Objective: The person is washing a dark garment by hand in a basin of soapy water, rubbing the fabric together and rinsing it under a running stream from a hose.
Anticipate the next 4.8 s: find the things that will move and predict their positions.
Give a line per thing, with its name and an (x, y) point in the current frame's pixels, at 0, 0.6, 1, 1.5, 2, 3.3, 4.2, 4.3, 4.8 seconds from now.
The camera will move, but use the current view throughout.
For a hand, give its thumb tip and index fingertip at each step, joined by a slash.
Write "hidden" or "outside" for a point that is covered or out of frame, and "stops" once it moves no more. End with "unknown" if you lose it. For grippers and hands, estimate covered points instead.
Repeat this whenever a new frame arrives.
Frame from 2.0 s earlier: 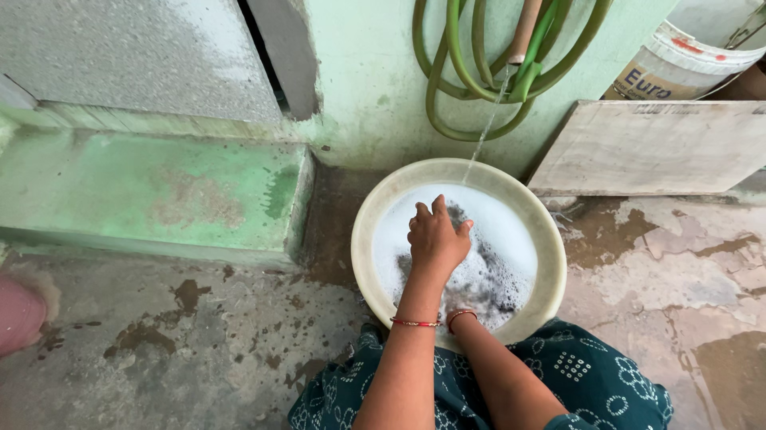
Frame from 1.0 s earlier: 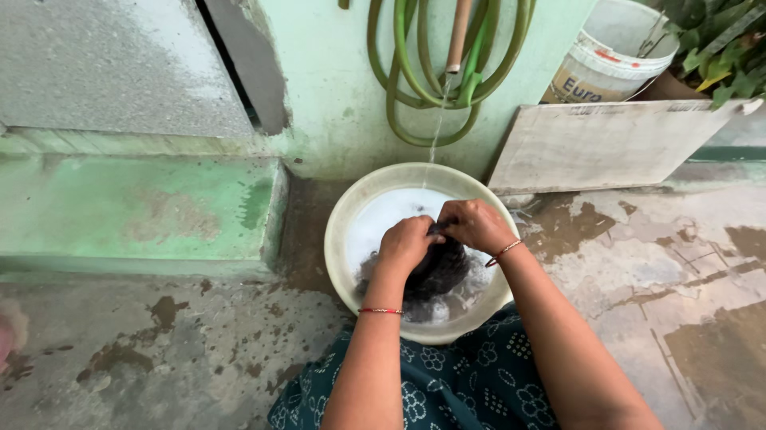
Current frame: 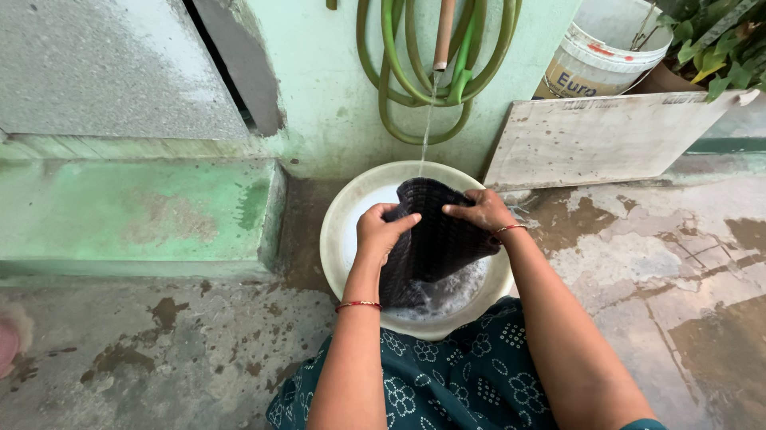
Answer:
dark knitted garment: (431, 239) (423, 246) (417, 253) (434, 258) (438, 256) (422, 259) (435, 246) (428, 250) (436, 254)
left hand: (416, 218)/(402, 212) (406, 194)/(400, 182) (380, 196)/(399, 192) (406, 201)/(422, 197) (414, 206)/(432, 201) (392, 196)/(397, 189) (407, 200)/(416, 191) (388, 194)/(402, 185) (441, 226)/(431, 209)
right hand: (449, 207)/(459, 205) (430, 203)/(423, 199) (413, 224)/(402, 212) (432, 213)/(422, 205) (436, 204)/(422, 197) (421, 217)/(409, 208) (446, 197)/(429, 197) (439, 207)/(422, 210) (445, 199)/(432, 203)

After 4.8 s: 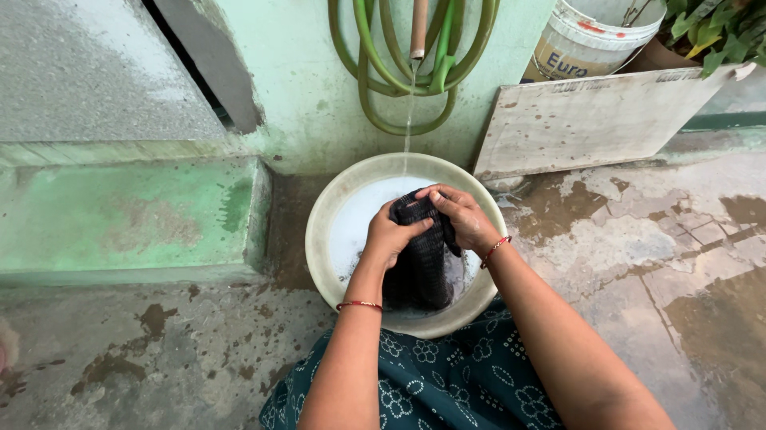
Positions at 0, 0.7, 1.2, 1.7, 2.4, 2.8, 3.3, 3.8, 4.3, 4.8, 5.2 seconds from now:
dark knitted garment: (426, 251) (410, 254) (412, 246) (401, 264) (425, 257) (402, 265) (397, 265) (399, 262) (419, 256) (432, 256) (425, 256)
left hand: (430, 222)/(419, 204) (401, 208)/(385, 194) (389, 189)/(390, 184) (374, 189)/(389, 193) (417, 206)/(424, 207) (376, 189)/(394, 198) (370, 187)/(387, 196) (374, 186)/(391, 195) (404, 196)/(417, 201) (431, 208)/(437, 213) (421, 207)/(431, 215)
right hand: (432, 194)/(419, 199) (448, 209)/(445, 197) (416, 204)/(409, 187) (402, 218)/(394, 198) (431, 190)/(421, 175) (403, 215)/(398, 198) (399, 218)/(393, 198) (402, 217)/(391, 199) (424, 194)/(412, 179) (444, 178)/(430, 169) (435, 182)/(421, 177)

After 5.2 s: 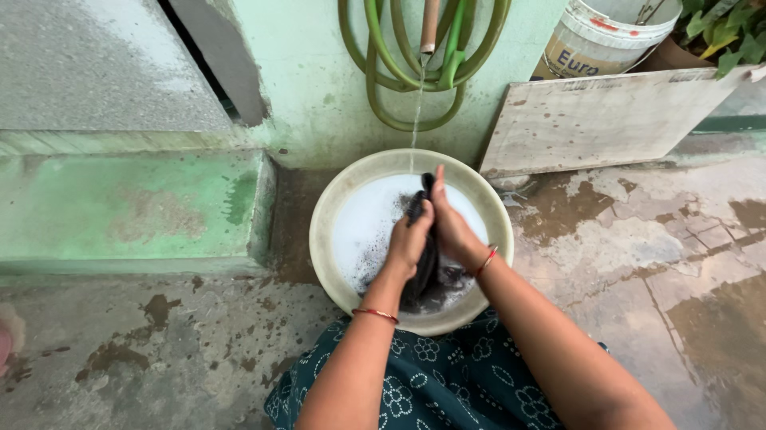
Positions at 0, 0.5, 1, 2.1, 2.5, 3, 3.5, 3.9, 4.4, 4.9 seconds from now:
dark knitted garment: (430, 253) (416, 254) (414, 241) (410, 233) (432, 242) (429, 226) (426, 224) (421, 227) (432, 238) (425, 239)
left hand: (427, 204)/(436, 212) (412, 196)/(418, 198) (391, 185)/(397, 187) (389, 187)/(386, 175) (420, 205)/(419, 191) (452, 219)/(443, 199) (454, 223)/(442, 198) (440, 212)/(433, 191) (419, 198)/(415, 180) (406, 196)/(401, 179)
right hand: (441, 179)/(428, 174) (424, 197)/(421, 178) (426, 220)/(422, 175) (427, 197)/(425, 188) (428, 193)/(410, 198) (461, 179)/(432, 186) (461, 180)/(441, 189) (459, 173)/(427, 193) (445, 189)/(414, 194) (438, 191)/(406, 192)

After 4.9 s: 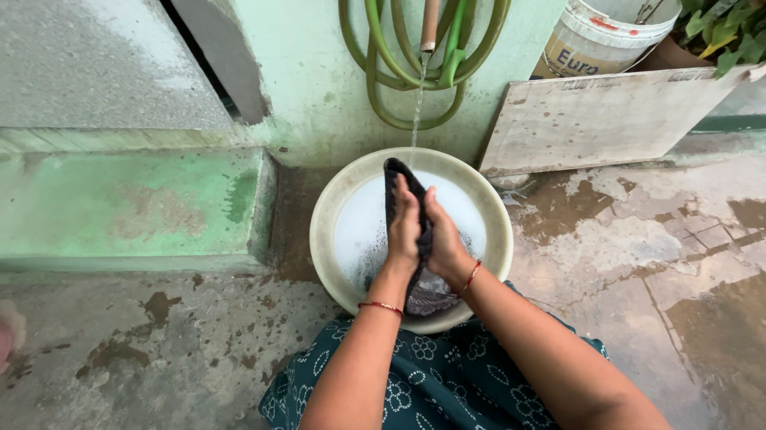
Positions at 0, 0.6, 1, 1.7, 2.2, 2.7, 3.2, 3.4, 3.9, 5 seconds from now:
dark knitted garment: (424, 239) (420, 241) (425, 263) (444, 265) (436, 279) (428, 296) (430, 262) (438, 255) (414, 241) (434, 248)
left hand: (404, 196)/(400, 179) (402, 194)/(402, 178) (415, 197)/(408, 185) (411, 188)/(403, 179) (417, 190)/(407, 180) (404, 185)/(393, 176) (435, 229)/(411, 184) (434, 206)/(420, 206) (370, 183)/(371, 186) (435, 210)/(426, 194)
right hand: (436, 191)/(405, 193) (431, 193)/(402, 195) (421, 208)/(419, 202) (408, 310)/(400, 285) (413, 304)/(408, 291) (430, 280)/(424, 279) (426, 204)/(424, 189) (433, 210)/(435, 176) (436, 208)/(441, 211) (433, 188)/(422, 193)

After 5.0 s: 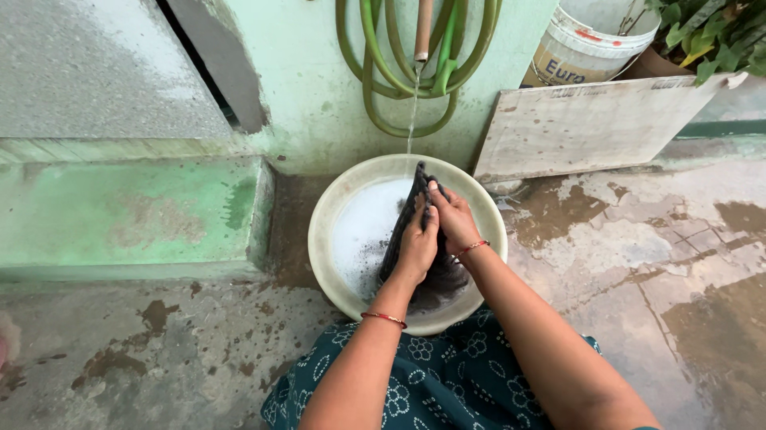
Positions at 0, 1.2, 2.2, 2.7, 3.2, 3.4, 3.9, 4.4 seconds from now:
dark knitted garment: (433, 245) (413, 260) (435, 256) (438, 253) (424, 253) (414, 263) (419, 259) (436, 257)
left hand: (434, 208)/(425, 193) (398, 189)/(382, 179) (420, 200)/(423, 189) (440, 206)/(426, 188) (457, 219)/(441, 198) (388, 190)/(407, 194) (391, 190)/(401, 192) (422, 202)/(425, 196)
right hand: (432, 186)/(421, 192) (412, 211)/(399, 210) (433, 195)/(418, 197) (444, 188)/(429, 194) (454, 184)/(440, 192) (416, 214)/(401, 212) (418, 209)/(403, 206) (434, 192)/(419, 198)

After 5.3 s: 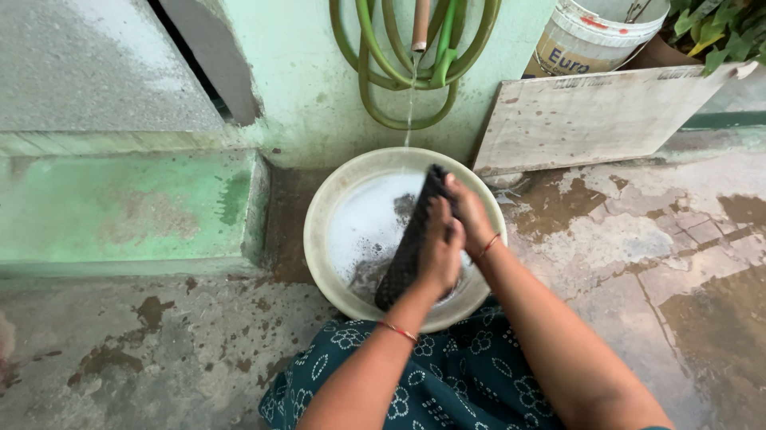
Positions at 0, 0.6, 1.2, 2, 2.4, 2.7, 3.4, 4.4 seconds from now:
dark knitted garment: (413, 241) (418, 240) (419, 239) (431, 250) (428, 249) (418, 247) (417, 232) (420, 231)
left hand: (459, 221)/(440, 196) (461, 224)/(441, 198) (457, 221)/(444, 197) (439, 210)/(422, 185) (444, 220)/(420, 212) (432, 217)/(417, 206) (392, 201)/(372, 186) (405, 189)/(389, 173)
right hand: (446, 174)/(432, 186) (451, 171)/(435, 184) (451, 172)/(436, 190) (431, 187)/(418, 189) (440, 213)/(434, 205) (450, 256)/(437, 241) (439, 179)/(439, 177) (436, 179)/(421, 180)

